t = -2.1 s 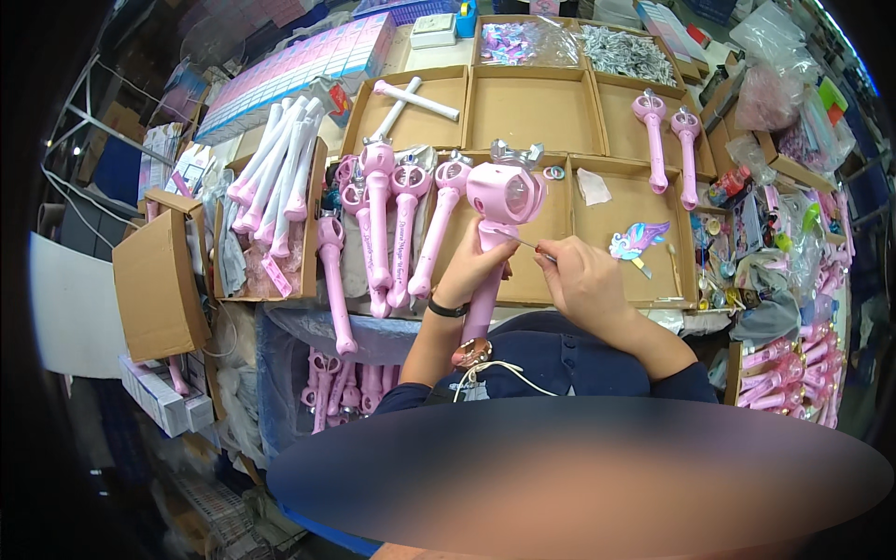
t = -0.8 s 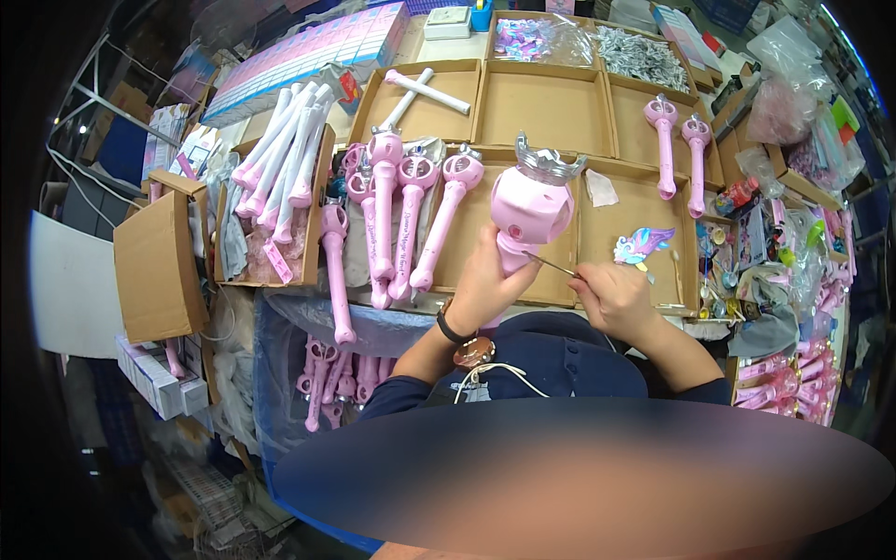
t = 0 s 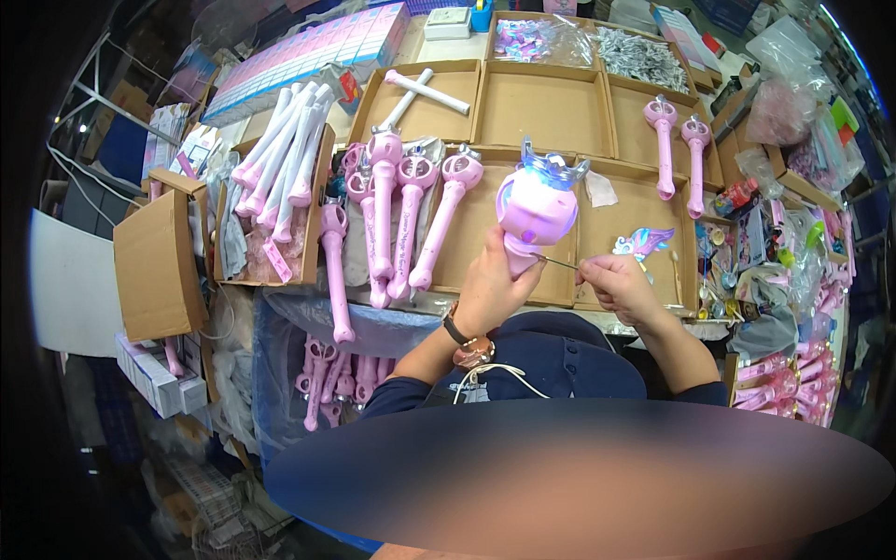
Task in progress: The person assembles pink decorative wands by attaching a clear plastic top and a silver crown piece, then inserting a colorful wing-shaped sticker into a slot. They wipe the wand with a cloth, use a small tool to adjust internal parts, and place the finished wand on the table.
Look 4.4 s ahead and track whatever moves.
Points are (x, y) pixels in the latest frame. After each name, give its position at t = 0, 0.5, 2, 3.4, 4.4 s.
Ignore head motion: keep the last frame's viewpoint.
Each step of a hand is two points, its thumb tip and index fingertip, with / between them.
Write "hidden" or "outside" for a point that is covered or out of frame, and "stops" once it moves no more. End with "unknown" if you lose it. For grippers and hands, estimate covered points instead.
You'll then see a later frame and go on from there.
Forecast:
pink wand with silver crown: (528, 235) (483, 239) (512, 249) (522, 192) (511, 198)
thin metal tool: (570, 266) (561, 248) (572, 275) (582, 259) (574, 267)
left hand: (538, 264)/(507, 225) (461, 210)/(503, 219) (507, 262)/(498, 204) (539, 214)/(546, 198) (532, 219)/(530, 190)
right hand: (584, 266)/(579, 284) (584, 273)/(587, 262) (587, 265)/(584, 296) (535, 292)/(564, 276) (538, 294)/(559, 262)

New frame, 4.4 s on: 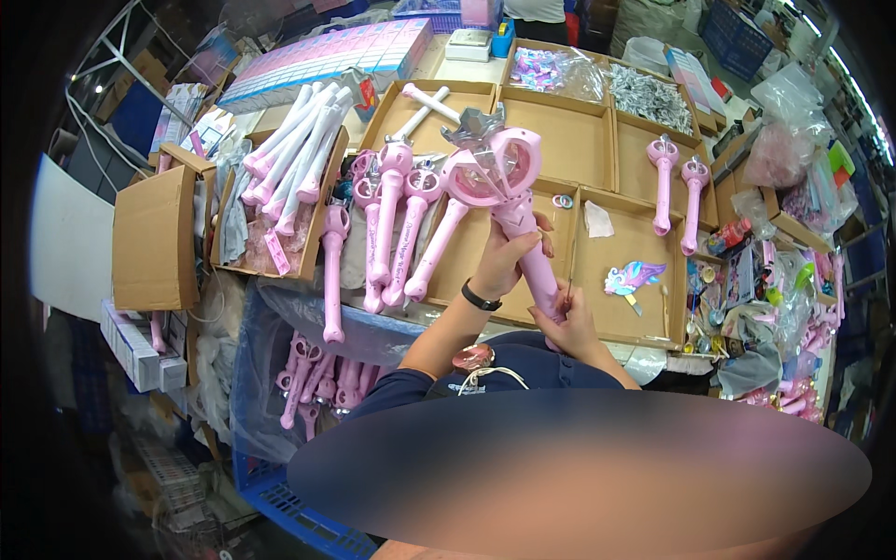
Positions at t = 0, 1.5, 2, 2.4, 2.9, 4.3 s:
pink wand with silver crown: (515, 217) (463, 201) (495, 223) (509, 232) (511, 244) (513, 246)
thin metal tool: (568, 290) (562, 269) (557, 257) (564, 250) (564, 264) (566, 270)
left hand: (534, 238)/(534, 211) (405, 172)/(479, 150) (466, 182)/(517, 194) (512, 208)/(514, 195) (530, 248)/(501, 197) (535, 251)/(510, 200)
right hand: (531, 313)/(554, 284) (563, 291)/(558, 284) (571, 278)/(574, 271) (575, 268)/(583, 263) (580, 272)/(573, 282) (579, 278)/(577, 285)

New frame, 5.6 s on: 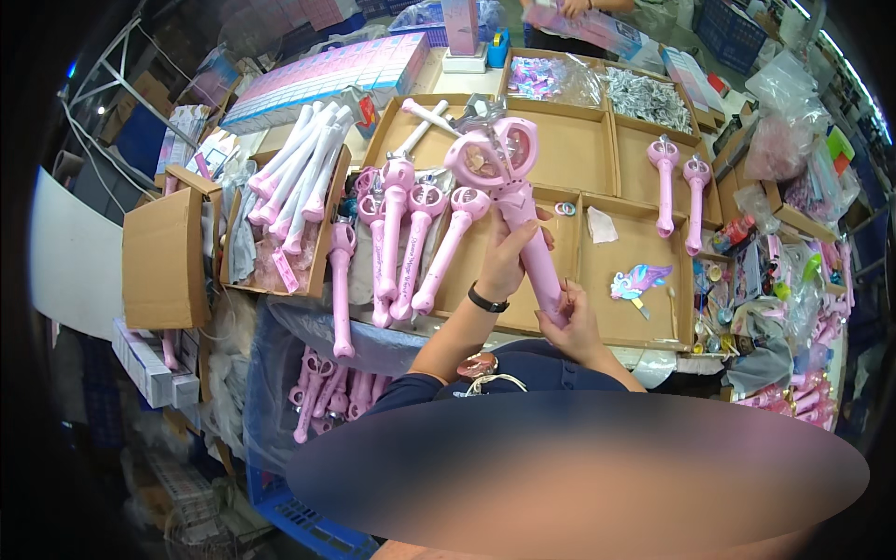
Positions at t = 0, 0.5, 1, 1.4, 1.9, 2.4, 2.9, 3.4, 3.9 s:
pink wand with silver crown: (517, 209) (504, 219) (509, 224) (452, 258) (467, 268) (488, 280) (512, 292) (517, 273) (533, 273)
colorful wing-shaped sticker: (638, 280) (638, 280) (638, 280) (638, 280) (638, 280) (647, 275) (598, 257) (642, 262) (649, 276)
left hand: (533, 223)/(524, 196) (467, 210)/(506, 180) (510, 234)/(521, 205) (409, 228)/(453, 189) (435, 232)/(489, 210) (441, 257)/(501, 248) (489, 244)/(542, 256) (490, 217)/(548, 241) (514, 232)/(553, 263)
right hand: (537, 316)/(560, 294) (543, 323)/(566, 306) (546, 326)/(569, 309) (588, 299)/(585, 297) (590, 301)/(591, 306) (604, 297)/(623, 290) (604, 278)/(600, 279) (569, 272)/(558, 284) (568, 271)/(559, 279)

